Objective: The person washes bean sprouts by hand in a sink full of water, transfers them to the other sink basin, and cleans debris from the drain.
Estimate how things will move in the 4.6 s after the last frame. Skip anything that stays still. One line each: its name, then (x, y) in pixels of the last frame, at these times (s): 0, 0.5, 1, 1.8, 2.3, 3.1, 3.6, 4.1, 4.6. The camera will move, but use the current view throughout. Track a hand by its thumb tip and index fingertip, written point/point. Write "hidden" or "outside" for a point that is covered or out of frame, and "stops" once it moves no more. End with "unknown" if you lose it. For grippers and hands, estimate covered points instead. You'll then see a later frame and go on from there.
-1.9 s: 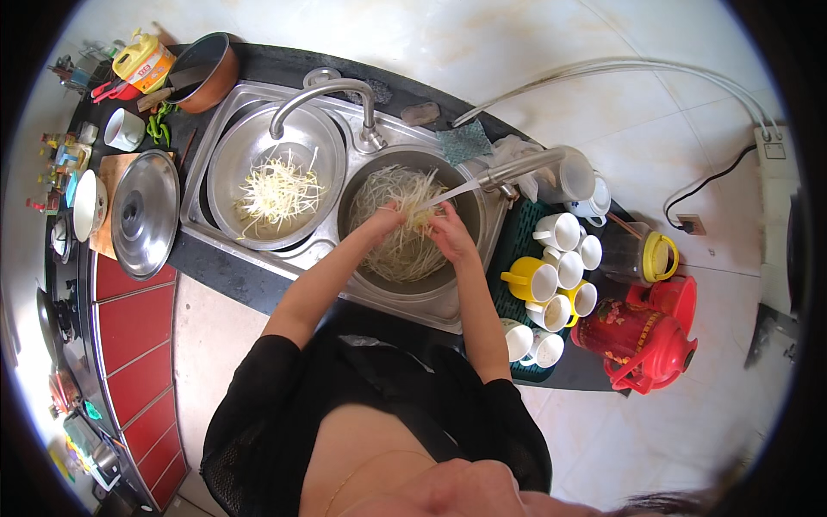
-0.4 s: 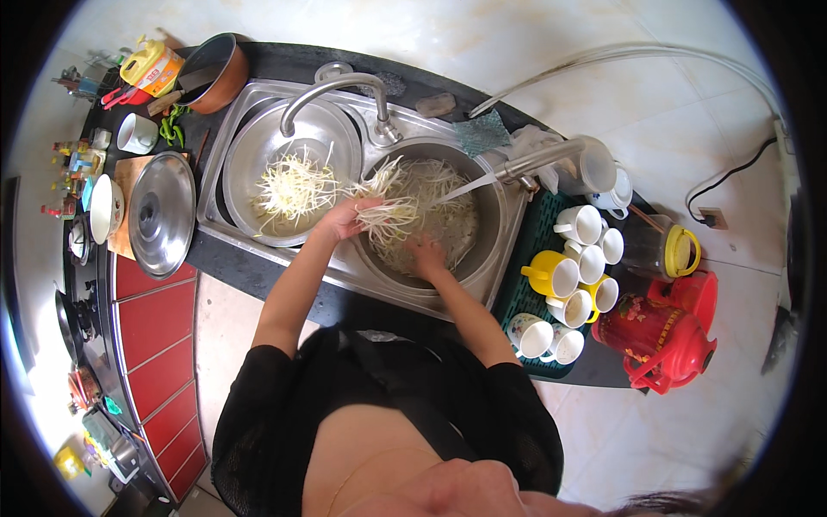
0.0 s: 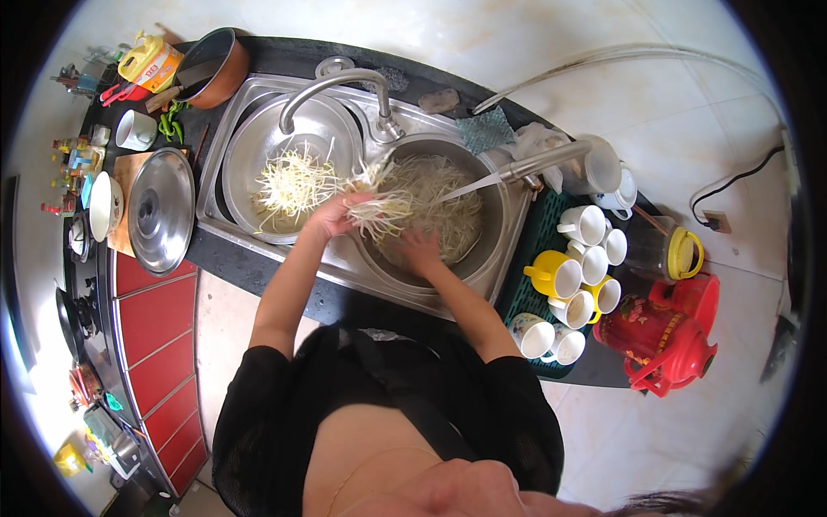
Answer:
handful of bean sprouts: (379, 207) (285, 177) hidden hidden hidden hidden hidden hidden hidden
handful of bean sprouts: hidden hidden hidden hidden (425, 229) (416, 209) (404, 209) (409, 220) (388, 205)
left hand: (370, 192)/(380, 193) (275, 187)/(264, 165) (421, 190)/(435, 172) (380, 243)/(399, 198) (421, 255)/(428, 217) (397, 213)/(401, 194) (379, 218)/(397, 194) (407, 235)/(414, 206) (386, 204)/(399, 199)
right hand: (407, 249)/(407, 227) (414, 243)/(412, 224) (416, 231)/(413, 204) (459, 241)/(455, 217) (424, 246)/(432, 218) (458, 216)/(457, 191) (419, 261)/(413, 256) (434, 213)/(418, 207) (464, 217)/(463, 208)

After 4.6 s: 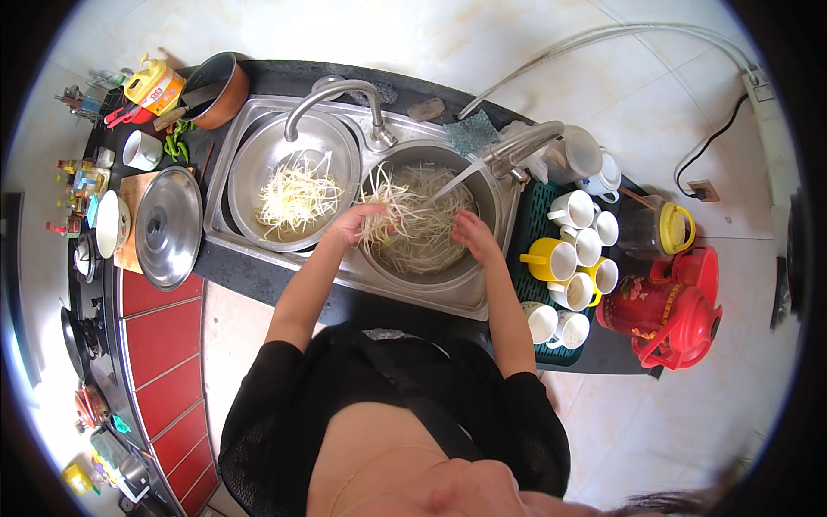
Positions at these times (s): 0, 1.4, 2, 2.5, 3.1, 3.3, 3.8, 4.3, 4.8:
handful of bean sprouts: hidden hidden hidden (413, 244) (407, 214) (398, 206) (386, 198) (294, 185) (297, 184)
left hand: (384, 208)/(396, 204) (419, 187)/(431, 171) (375, 245)/(396, 212) (411, 263)/(412, 231) (402, 215)/(408, 214) (385, 203)/(393, 200) (368, 192)/(378, 190) (272, 182)/(281, 177) (275, 197)/(265, 177)
right hand: (458, 217)/(458, 211) (436, 202)/(435, 177) (450, 257)/(442, 227) (409, 261)/(416, 241) (404, 250)/(402, 219) (444, 229)/(440, 208) (444, 243)/(448, 227) (454, 229)/(466, 207) (429, 239)/(435, 214)

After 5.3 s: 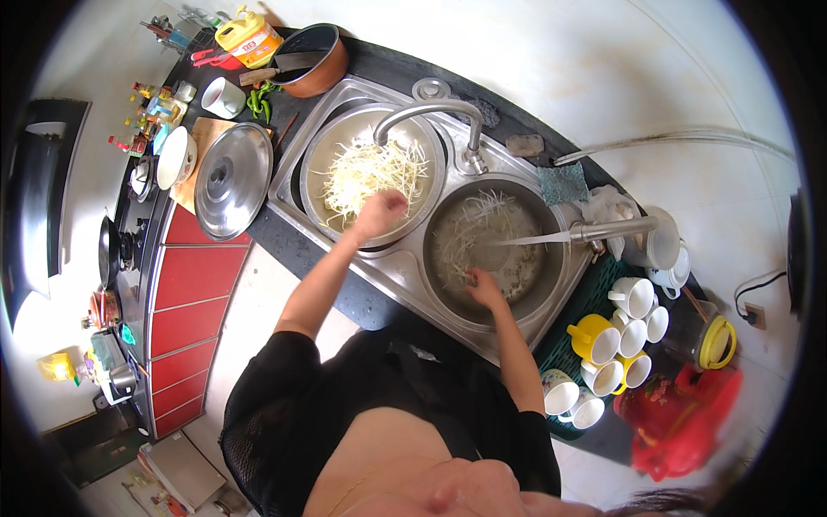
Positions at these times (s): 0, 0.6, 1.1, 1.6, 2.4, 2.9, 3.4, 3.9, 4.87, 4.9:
small bunch of bean sprouts: hidden hidden hidden hidden (452, 279) (464, 271) (457, 253) hidden hidden hidden
left hand: (404, 208)/(404, 204) (350, 163)/(348, 163) (339, 149)/(338, 144) (385, 179)/(389, 173) (432, 273)/(449, 268) (466, 258)/(470, 259) (463, 237)/(465, 236) (360, 175)/(352, 157) (473, 263)/(475, 260) (474, 265)/(476, 259)
right hand: (465, 291)/(468, 269) (447, 297)/(448, 284) (489, 274)/(485, 269) (505, 249)/(507, 235) (461, 299)/(459, 272) (466, 279)/(468, 261) (500, 265)/(500, 249) (520, 269)/(524, 248) (495, 253)/(465, 251) (497, 252)/(465, 249)

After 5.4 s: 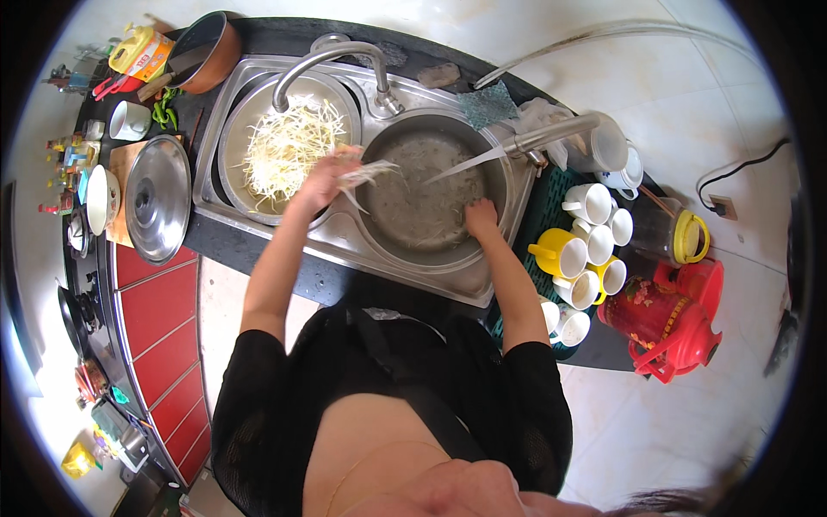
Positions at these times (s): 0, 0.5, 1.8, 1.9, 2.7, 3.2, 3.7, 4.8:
left hand: (355, 164)/(357, 152) (311, 153)/(315, 146) (412, 194)/(419, 196) (412, 194)/(419, 196) (274, 187)/(267, 168) (390, 166)/(393, 156) (402, 219)/(402, 216) (409, 221)/(410, 210)
right hand: (470, 219)/(470, 209) (446, 239)/(446, 236) (440, 204)/(422, 205) (435, 203)/(418, 203) (444, 193)/(446, 181) (435, 211)/(436, 209) (438, 230)/(438, 230) (441, 193)/(410, 207)

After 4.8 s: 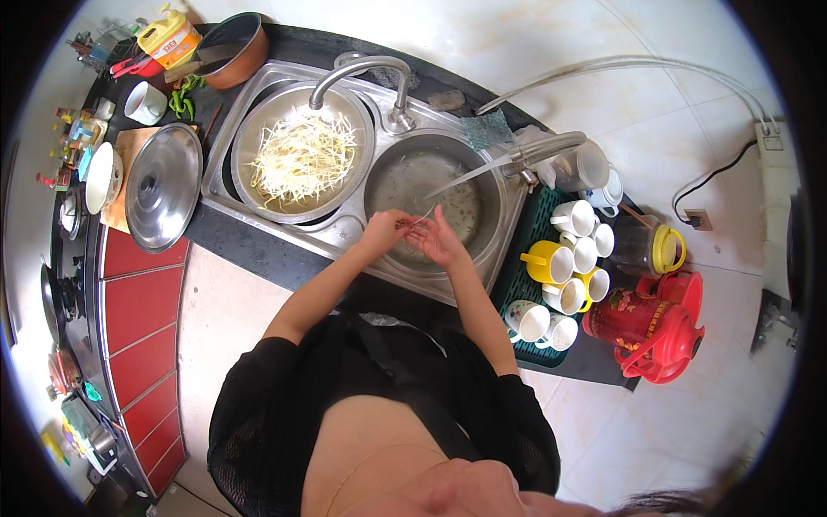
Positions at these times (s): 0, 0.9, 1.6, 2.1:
left hand: (410, 230)/(412, 220) (289, 187)/(279, 157) (400, 211)/(397, 212) (380, 230)/(381, 226)
right hand: (441, 206)/(411, 218) (409, 244)/(409, 233) (408, 214)/(405, 215) (420, 252)/(415, 254)

